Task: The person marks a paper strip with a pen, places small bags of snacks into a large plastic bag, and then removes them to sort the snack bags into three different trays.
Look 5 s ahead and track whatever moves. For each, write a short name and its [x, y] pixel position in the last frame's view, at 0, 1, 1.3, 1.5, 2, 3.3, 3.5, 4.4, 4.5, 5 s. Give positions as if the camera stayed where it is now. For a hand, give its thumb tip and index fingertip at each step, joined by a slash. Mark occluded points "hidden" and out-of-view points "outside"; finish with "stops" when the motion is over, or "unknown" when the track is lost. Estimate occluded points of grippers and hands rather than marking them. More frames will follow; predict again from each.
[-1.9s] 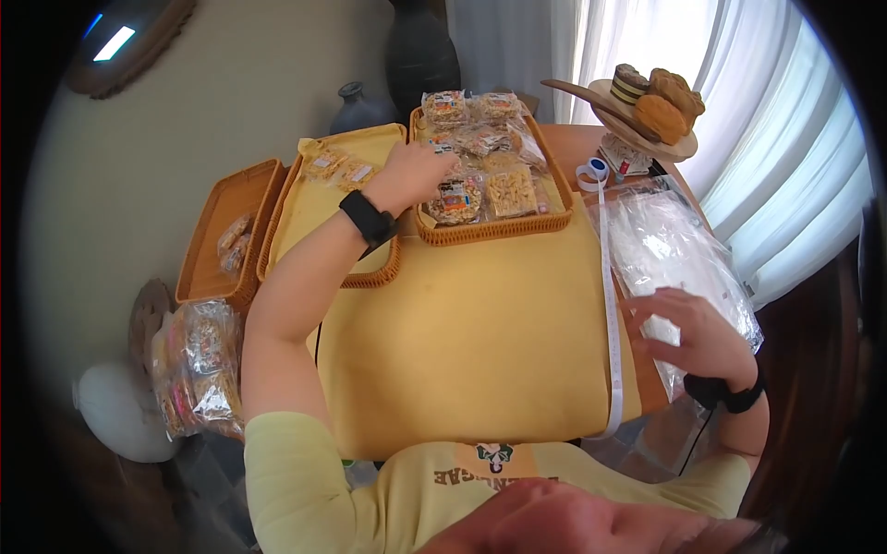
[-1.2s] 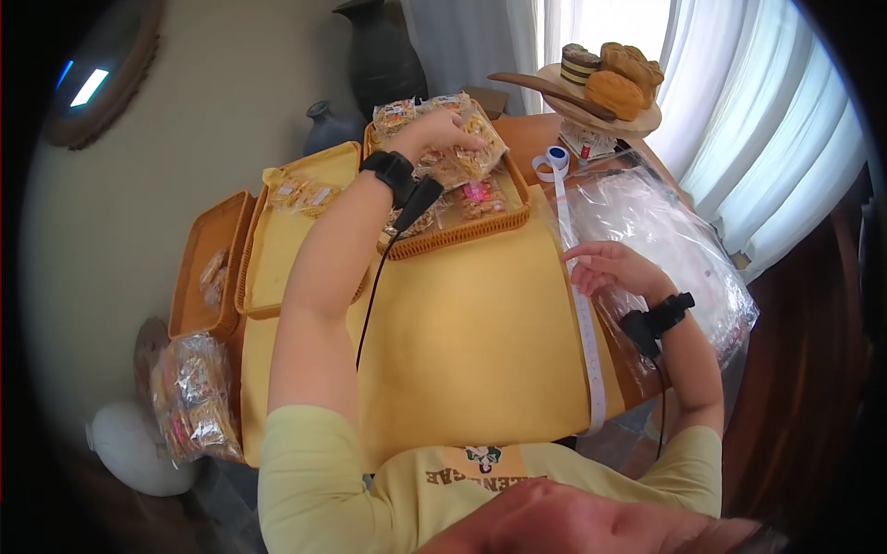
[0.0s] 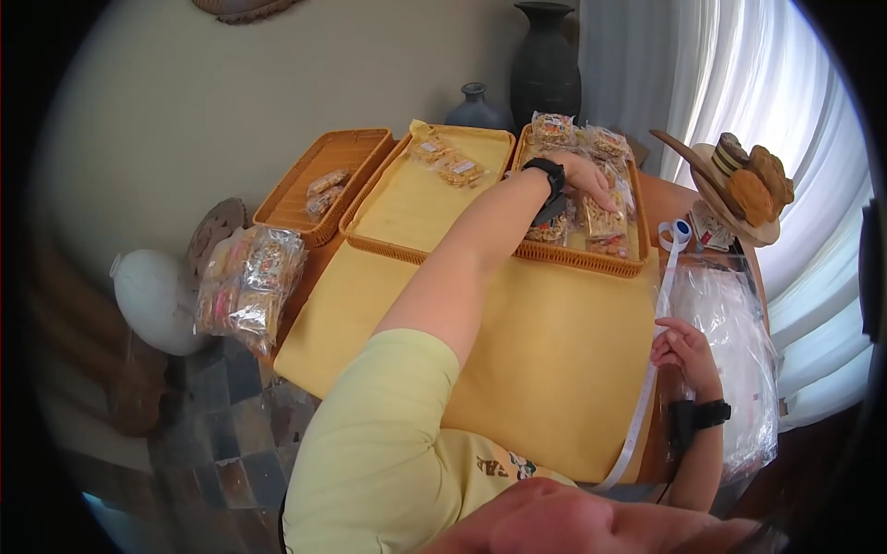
square yellow puffed snack bag: [603, 216] [615, 223] [502, 121] [464, 142] [489, 144] stops
brown snack bag with pink label: [607, 247] [607, 247] [607, 247] [607, 247] [607, 247] [607, 247] [612, 240] [354, 156] [331, 164] [303, 175]
brown snack bag: [624, 194] [624, 194] [624, 194] [624, 194] [624, 194] [618, 222] [622, 227] [360, 148] [338, 160] [320, 176]
left hand: [610, 210]/[594, 205] [617, 217]/[599, 197] [503, 109]/[498, 119] [465, 126]/[462, 136] [572, 159]/[562, 142] [622, 211]/[615, 203] [627, 213]/[623, 206] [339, 137]/[340, 138] [321, 152]/[322, 153] [364, 131]/[348, 121]

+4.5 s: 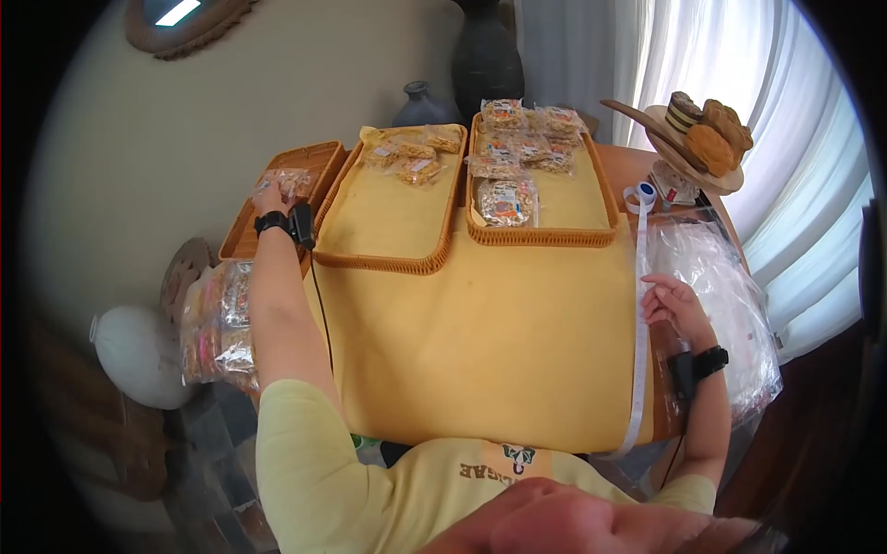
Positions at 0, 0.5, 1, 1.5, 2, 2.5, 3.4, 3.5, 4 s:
brown snack bag with pink label: [287, 186] [261, 201] stops
brown snack bag: [294, 180] [278, 200] stops
large clear plastic bag: [220, 320] [220, 320] [220, 320] [220, 320] [220, 320] [233, 319] [224, 329] [232, 332] [446, 339]
small yellow snack bag with white label: hidden hidden hidden hidden hidden [197, 300] [188, 316] [194, 312] [401, 320]
square yellow puffed snack bag: hidden hidden hidden hidden hidden [261, 333] [286, 327] [300, 334] [504, 390]
brown snack bag with pink label: hidden hidden hidden hidden hidden [216, 341] [229, 353] [242, 359] [426, 406]
brown snack bag with pink label: hidden hidden hidden hidden hidden [216, 288] [203, 304] [207, 305] [426, 313]
round seed cake bag: hidden hidden hidden hidden hidden hidden [206, 371] [222, 381] [380, 413]
mixed nut bar bag: hidden hidden hidden hidden [240, 295] [248, 284] [211, 309] [215, 312] [458, 340]
mixed nut bar bag: [493, 166] [493, 166] [510, 159] [504, 139] stops
left hand: [275, 175]/[276, 176] [316, 146]/[298, 139] [484, 158]/[504, 144] [482, 146]/[487, 126] [468, 233]/[475, 191] [182, 327]/[171, 325] [190, 339]/[190, 329] [198, 347]/[196, 341] [358, 399]/[355, 381]
right hand: [657, 289]/[644, 281] [657, 288]/[644, 281] [656, 292]/[642, 285] [653, 294]/[640, 286] [654, 291]/[641, 283] [650, 289]/[635, 282] [249, 320]/[256, 314] [266, 327]/[269, 309] [493, 363]/[488, 321]

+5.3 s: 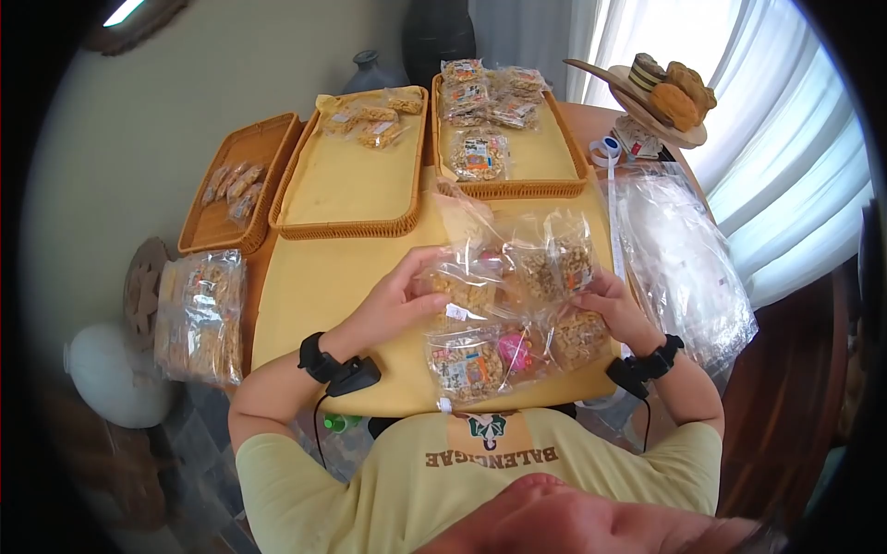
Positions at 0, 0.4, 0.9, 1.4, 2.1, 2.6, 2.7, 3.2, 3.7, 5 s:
large clear plastic bag: [510, 298] [525, 157] [522, 179] [543, 109] [533, 60] [552, 13] [569, 2] [675, 234] [682, 275] [679, 260]
small yellow snack bag with white label: [462, 288] [485, 124] [501, 140] [524, 119] [566, 82] [572, 128] [572, 128] [572, 128] [572, 128] [561, 122]
square yellow puffed snack bag: [575, 337] [588, 189] hidden hidden [494, 97] [508, 152] stops
brown snack bag with pink label: [517, 352] [532, 189] [513, 211] hidden hidden hidden [536, 156] stops
brown snack bag with pink label: [496, 270] [527, 133] [539, 156] hidden hidden hidden hidden hidden hidden hidden
round seed cake bag: [464, 364] [491, 190] [478, 180] hidden hidden hidden hidden hidden hidden hidden
mixed nut bar bag: [557, 267] [568, 130] [577, 177] hidden hidden [568, 160] stops
left hand: [444, 295]/[448, 251] [454, 120]/[449, 102] [466, 245]/[509, 217] [494, 112]/[496, 93] outside outside outside [512, 158]/[530, 133] [574, 259]/[606, 244] [560, 140]/[547, 105]
right hand: [577, 300]/[565, 271] [597, 154]/[588, 155] [573, 231]/[573, 222] [600, 89]/[587, 93] [606, 18]/[592, 9] outside outside [727, 287]/[716, 266] [747, 287]/[743, 258] [644, 195]/[629, 168]

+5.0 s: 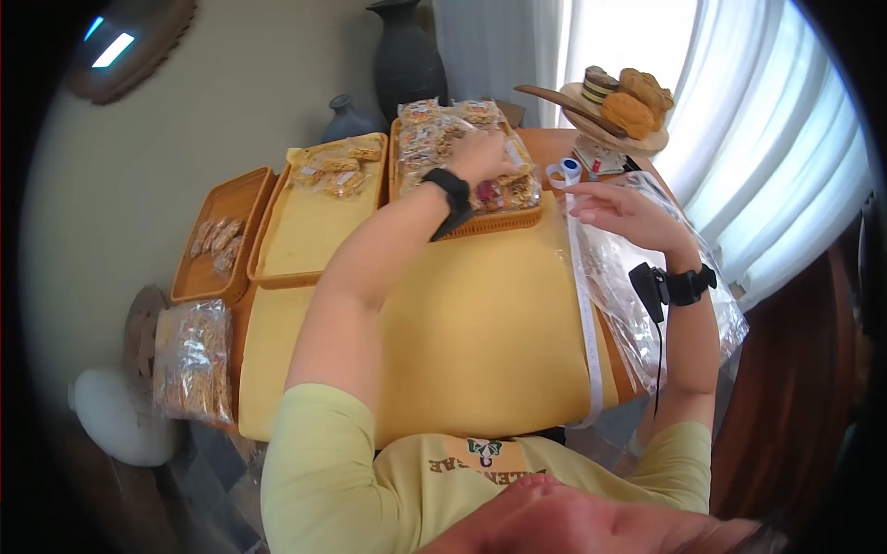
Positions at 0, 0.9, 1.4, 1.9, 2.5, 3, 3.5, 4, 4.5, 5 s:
small yellow snack bag with white label: [510, 152] [304, 176] [291, 199] stops
square yellow puffed snack bag: [454, 191] [454, 191] [454, 195] [348, 163] hidden hidden [342, 202] stops
round seed cake bag: hidden [430, 197] [430, 197] [430, 197] [430, 197] [447, 146] [458, 133] [251, 179] [276, 189] [380, 157]
left hand: [509, 171]/[495, 138] [303, 171]/[291, 173] [464, 193]/[446, 157] [343, 151]/[324, 148] [403, 178]/[396, 159] [445, 165]/[442, 144] [459, 156]/[453, 135] [241, 168]/[246, 171] [267, 172]/[272, 172] [382, 149]/[383, 145]
right hand: [588, 216]/[572, 191] [612, 212]/[600, 205] stops

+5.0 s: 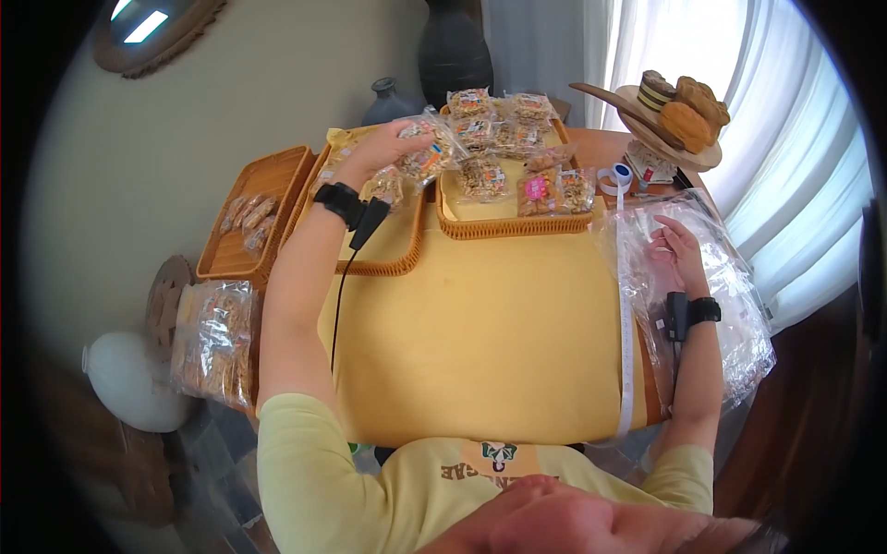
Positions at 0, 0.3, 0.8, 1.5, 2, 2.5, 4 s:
brown snack bag with pink label: [538, 191] [538, 191] [538, 191] [529, 171] [522, 165] [525, 143] [226, 242]
brown snack bag with pink label: [547, 158] [547, 158] hidden hidden [526, 157] [528, 134] [224, 222]
round seed cake bag: [430, 145] [479, 185] stops
left hand: [432, 138]/[433, 133] [498, 149]/[483, 121] [552, 147]/[559, 127] [557, 217]/[565, 179] [542, 202]/[544, 190] [524, 170]/[532, 152] [585, 212]/[584, 173]

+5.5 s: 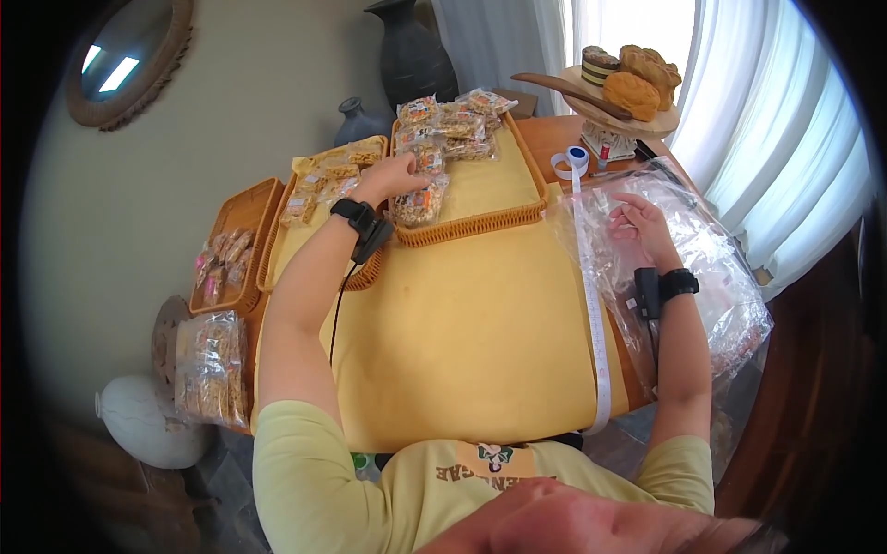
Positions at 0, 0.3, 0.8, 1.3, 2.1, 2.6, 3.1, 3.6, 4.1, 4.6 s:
round seed cake bag: hidden hidden hidden [433, 184] [466, 182] [466, 182] [466, 182] [466, 182] hidden hidden
round seed cake bag: [416, 204] [411, 203] [497, 171] [498, 178] stops
mixed nut bar bag: [485, 102] [485, 102] [485, 102] [485, 102] [488, 103] [499, 79] hidden hidden hidden hidden
wooden knife: [570, 90] [570, 90] [570, 90] [570, 90] [570, 90] [573, 92] [545, 140] [531, 125] [568, 144] [579, 81]
left hand: [426, 185]/[407, 174] [411, 176]/[400, 174] [481, 137]/[473, 138] [439, 171]/[428, 148] [501, 106]/[499, 103] [497, 86]/[497, 81] [467, 186]/[477, 178] [550, 160]/[562, 156] [559, 149]/[563, 145] [569, 98]/[586, 92]

